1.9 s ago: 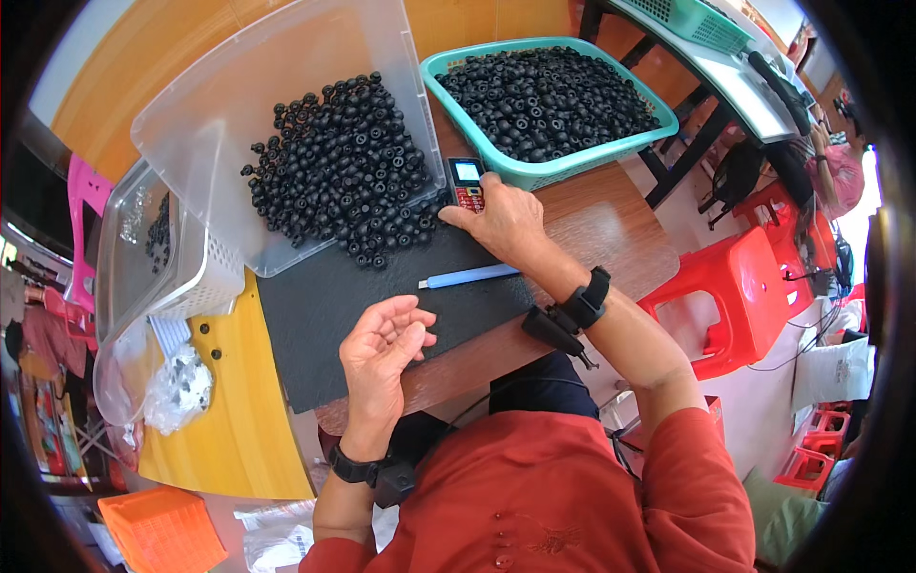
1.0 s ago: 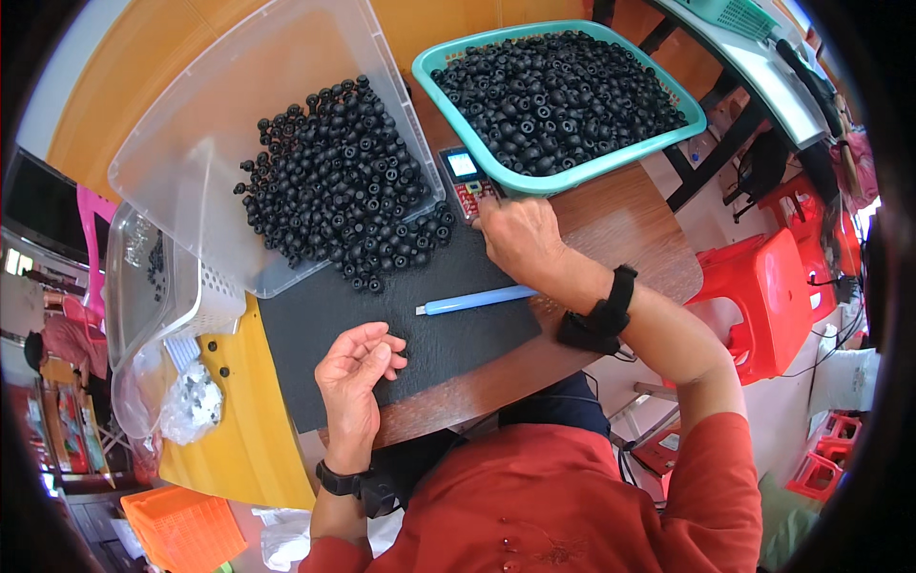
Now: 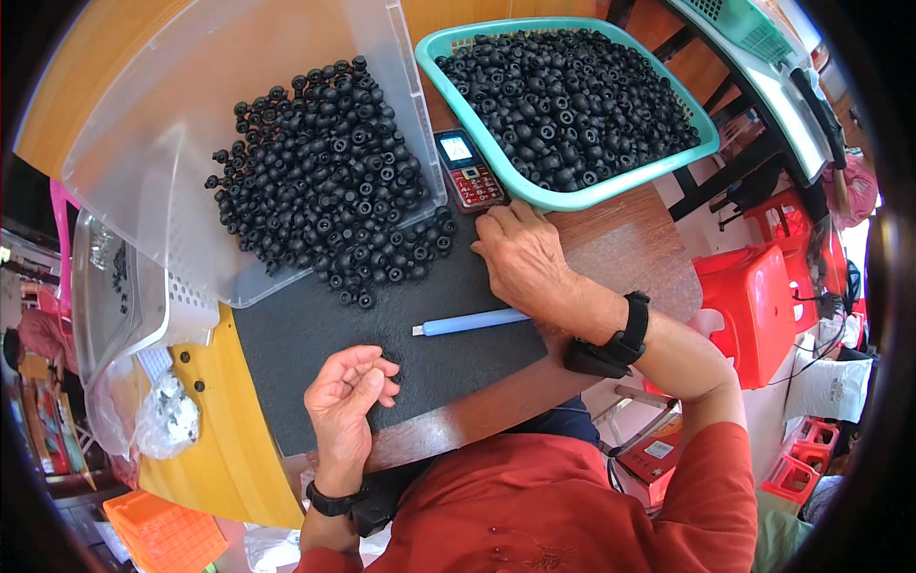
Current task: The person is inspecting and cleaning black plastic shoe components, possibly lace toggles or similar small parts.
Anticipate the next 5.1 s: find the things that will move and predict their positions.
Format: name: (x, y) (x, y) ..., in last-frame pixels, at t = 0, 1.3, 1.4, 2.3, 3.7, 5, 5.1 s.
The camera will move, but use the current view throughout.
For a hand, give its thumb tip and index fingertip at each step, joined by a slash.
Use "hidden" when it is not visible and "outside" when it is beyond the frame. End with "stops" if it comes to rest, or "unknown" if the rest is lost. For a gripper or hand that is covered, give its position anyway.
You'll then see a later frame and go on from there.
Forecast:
red and black mobile phone: (467, 169) (451, 144) stops
blue craft knife: (472, 322) (472, 322) (472, 322) (472, 322) (481, 329) (492, 366) (492, 369)
round black plastic part: hidden hidden hidden hidden (346, 319) (444, 374) (445, 376)
left hand: (379, 371)/(374, 351) (377, 371)/(373, 353) (377, 372)/(373, 354) (381, 359)/(382, 341) (349, 329)/(339, 311) (448, 387)/(442, 355) (450, 390)/(443, 356)
right hand: (483, 248)/(491, 240) (475, 229)/(460, 209) (474, 228)/(459, 209) (450, 255)/(438, 245) (460, 346)/(458, 330) (460, 378)/(461, 362) (460, 382)/(459, 367)

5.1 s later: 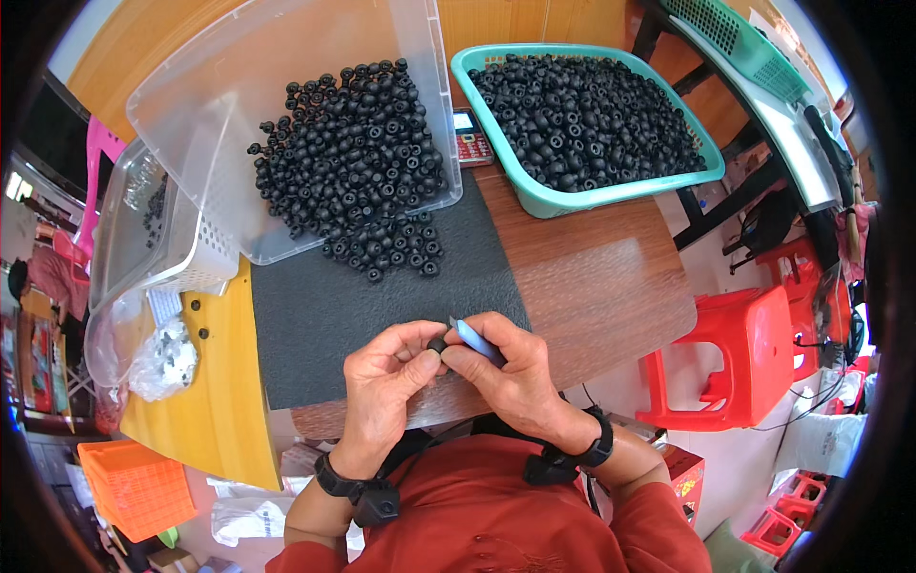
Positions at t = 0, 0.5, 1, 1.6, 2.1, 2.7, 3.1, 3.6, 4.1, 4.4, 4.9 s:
blue craft knife: (481, 342) (488, 315) (476, 346) (464, 364) (459, 364) (470, 368) (489, 377) (477, 364) (490, 370) (490, 365) (497, 364)
round black plastic part: (437, 345) (433, 338) (421, 356) (426, 370) (433, 371) (437, 372) (434, 372) (437, 368) (442, 366) (446, 365) (452, 365)
left hand: (439, 358)/(438, 327) (431, 342)/(434, 322) (419, 360)/(422, 331) (423, 377)/(425, 350) (429, 380)/(433, 350) (433, 382)/(437, 353) (430, 379)/(436, 354) (434, 374)/(437, 349) (440, 373)/(442, 349) (443, 372)/(445, 349) (447, 372)/(451, 349)
right hand: (449, 352)/(451, 337) (467, 332)/(467, 328) (475, 358)/(465, 353) (474, 361)/(461, 358) (464, 368)/(460, 359) (451, 383)/(462, 362) (448, 382)/(461, 366) (446, 384)/(466, 354) (451, 381)/(470, 356) (454, 379)/(473, 352) (458, 376)/(477, 352)

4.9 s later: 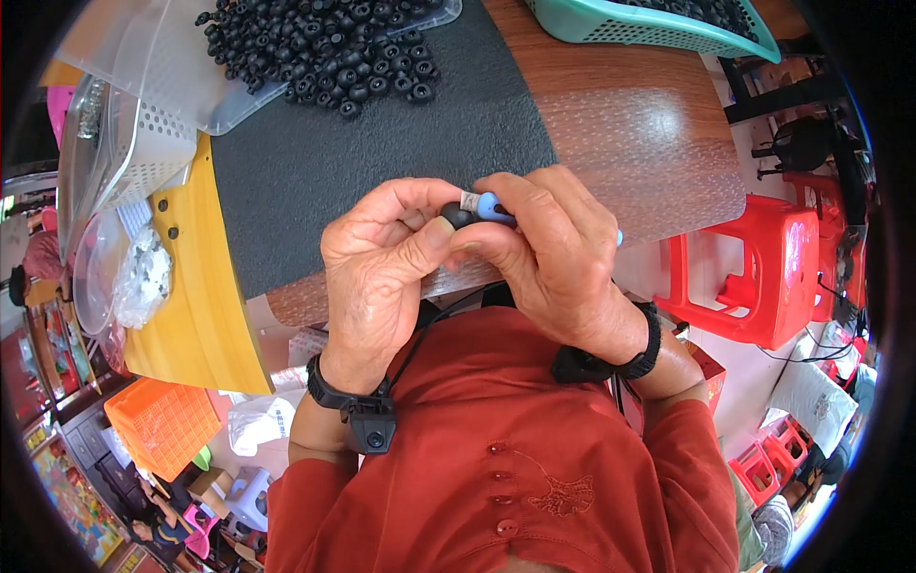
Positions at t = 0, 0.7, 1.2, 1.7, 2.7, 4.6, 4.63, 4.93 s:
blue craft knife: (518, 215) (529, 225) (533, 184) (565, 224) (566, 208) (502, 230) (503, 230) (512, 238)
round black plastic part: (455, 215) (456, 219) (452, 198) (597, 56) hidden hidden hidden hidden
left hand: (447, 225)/(453, 192) (454, 226)/(458, 198) (454, 205)/(457, 180) (599, 51)/(591, 42) (361, 114)/(341, 108) (418, 229)/(436, 206) stops
right hand: (464, 232)/(490, 196) (466, 233)/(491, 206) (499, 210)/(523, 185) (498, 222)/(516, 187) (514, 201)/(523, 175) (451, 241)/(474, 204) (453, 241)/(475, 204) (450, 238)/(475, 218)

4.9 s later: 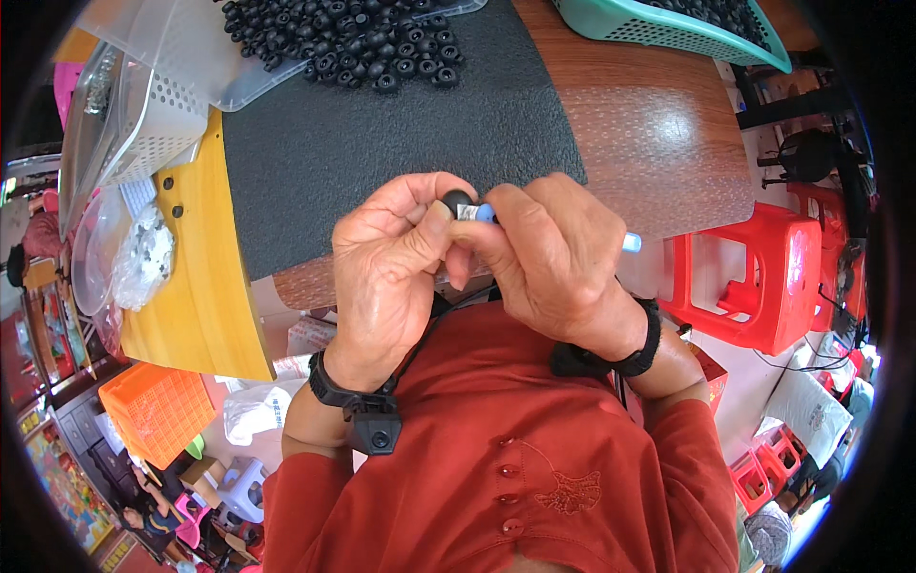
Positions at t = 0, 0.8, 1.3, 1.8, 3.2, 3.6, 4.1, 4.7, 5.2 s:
blue craft knife: (537, 225) (558, 205) (592, 215) (603, 223) (587, 217) (535, 182) (519, 196) (538, 214) (544, 199)
round black plastic part: (457, 203) (497, 193) (482, 158) hidden hidden hidden hidden hidden hidden
round black plastic part: hidden hidden hidden hidden (389, 107) (438, 167) (463, 194) (465, 203) (482, 203)
left hand: (446, 205)/(458, 187) (492, 195)/(502, 180) (477, 155)/(485, 144) unknown
right hand: (473, 222)/(501, 202) (505, 212)/(535, 175) (521, 210)/(546, 180) (542, 211)/(562, 190) (534, 210)/(547, 190) (501, 198)/(523, 166) (477, 215)/(504, 177) (479, 215)/(508, 195) (502, 217)/(532, 179)

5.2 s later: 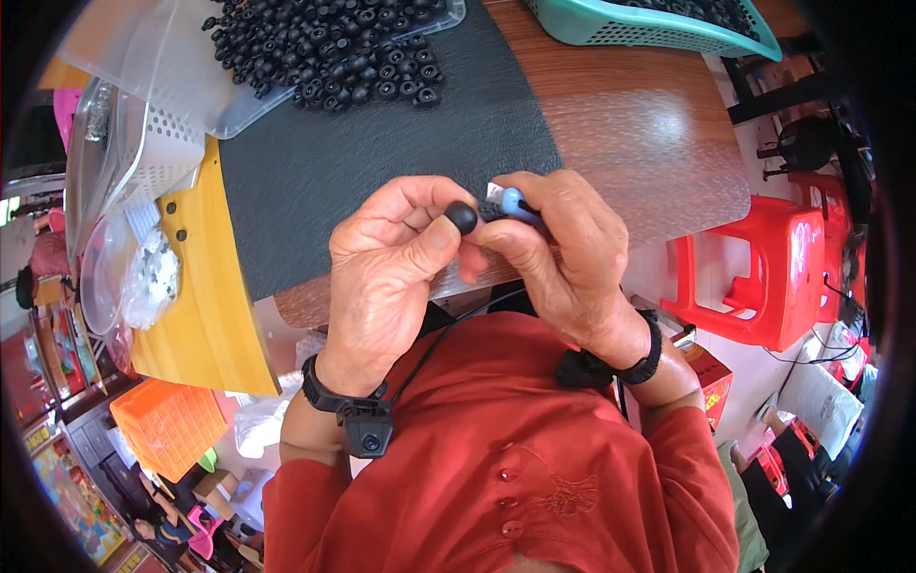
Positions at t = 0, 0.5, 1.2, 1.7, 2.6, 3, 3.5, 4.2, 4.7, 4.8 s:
blue craft knife: (524, 209) (558, 202) (595, 226) (582, 213) (570, 216) (504, 192) (486, 210) (487, 223) (498, 239) (508, 218)
round black plastic part: (461, 216) (487, 185) hidden hidden hidden hidden hidden hidden hidden hidden
round black plastic part: hidden hidden hidden hidden (401, 131) (417, 195) (423, 220) (437, 228) (438, 239) (437, 230)
left hand: (452, 217)/(462, 196) (485, 193)/(488, 166) outside (397, 88)/(411, 67) (401, 138)/(396, 118) (416, 199)/(419, 174) (421, 236)/(425, 190) (435, 245)/(439, 202) (438, 242)/(442, 209) (440, 236)/(440, 204)
right hand: (484, 229)/(511, 190) (498, 212)/(523, 178) (529, 211)/(550, 191) (525, 208)/(541, 187) (516, 214)/(531, 193) (475, 206)/(492, 184) (455, 231)/(473, 197) (451, 244)/(475, 205) (461, 257)/(485, 222) (468, 246)/(496, 204)

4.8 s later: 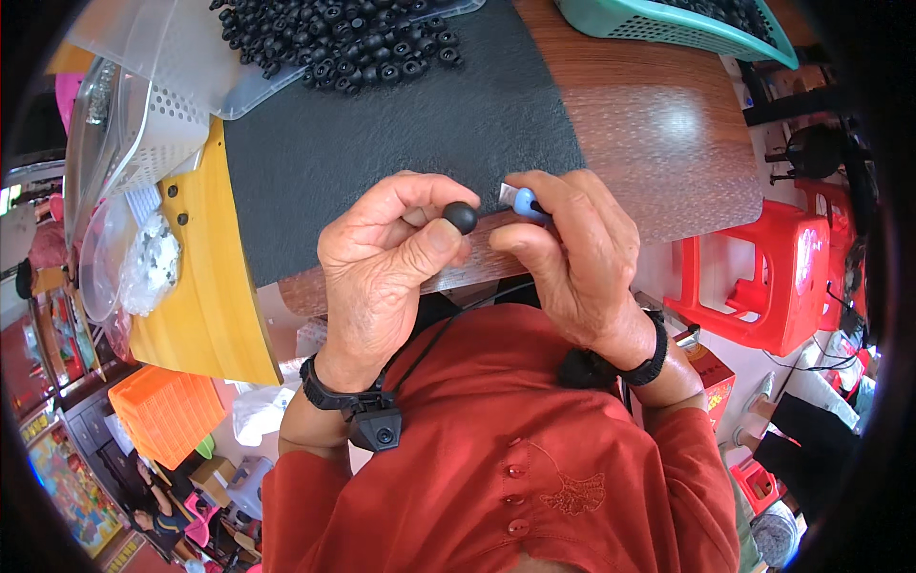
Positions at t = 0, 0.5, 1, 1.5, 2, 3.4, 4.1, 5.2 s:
blue craft knife: (534, 206) (594, 205) (602, 214) (593, 207) (597, 205) (523, 207) (512, 215) (544, 203)
round black plastic part: (459, 216) (512, 132) hidden hidden hidden hidden hidden hidden
round black plastic part: hidden hidden hidden hidden hidden (455, 212) (461, 221) (497, 199)
left hand: (463, 223)/(462, 188) (513, 140)/(520, 122) unknown
right hand: (490, 234)/(523, 191) (520, 205)/(550, 176) (533, 203)/(559, 180) (531, 200)/(549, 175) (541, 197)/(554, 174) (486, 228)/(507, 190) (480, 236)/(503, 204) (506, 220)/(537, 180)

